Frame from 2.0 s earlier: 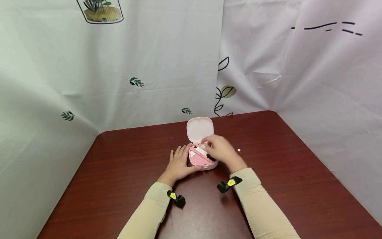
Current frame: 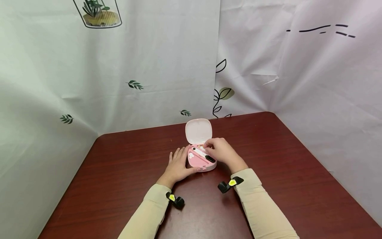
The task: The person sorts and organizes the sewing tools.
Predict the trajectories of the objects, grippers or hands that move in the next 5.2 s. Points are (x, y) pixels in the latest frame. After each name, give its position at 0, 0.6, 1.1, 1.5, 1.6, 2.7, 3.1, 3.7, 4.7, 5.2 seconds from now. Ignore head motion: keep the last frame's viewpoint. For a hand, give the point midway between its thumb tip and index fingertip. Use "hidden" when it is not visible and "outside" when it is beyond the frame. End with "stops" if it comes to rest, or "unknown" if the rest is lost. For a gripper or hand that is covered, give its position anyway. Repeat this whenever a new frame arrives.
pink hinged tool case: (201, 146) (201, 146) (201, 146) (201, 146) (201, 146) (201, 146) (201, 146) (201, 146) (203, 154) (204, 156)
left hand: (192, 158) (192, 158) (192, 158) (192, 158) (192, 157) (192, 157) (184, 145) (184, 141) (187, 148) (188, 149)
right hand: (203, 150) (190, 162) (190, 162) (192, 162) (191, 162) (191, 160) (214, 133) (209, 135) (203, 134) (204, 147)

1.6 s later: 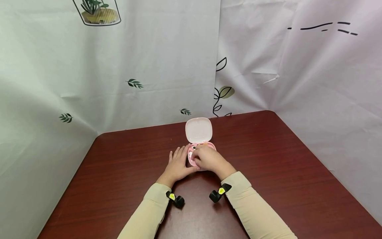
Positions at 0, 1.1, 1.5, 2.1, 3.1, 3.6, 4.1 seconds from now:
pink hinged tool case: (200, 143) (200, 143) (200, 143) (201, 145) (203, 153) stops
left hand: (192, 157) (192, 156) (183, 144) (184, 140) (187, 147) (188, 148) (189, 152)
right hand: (191, 161) (191, 159) (214, 132) (209, 134) (203, 133) (204, 146) (203, 152)

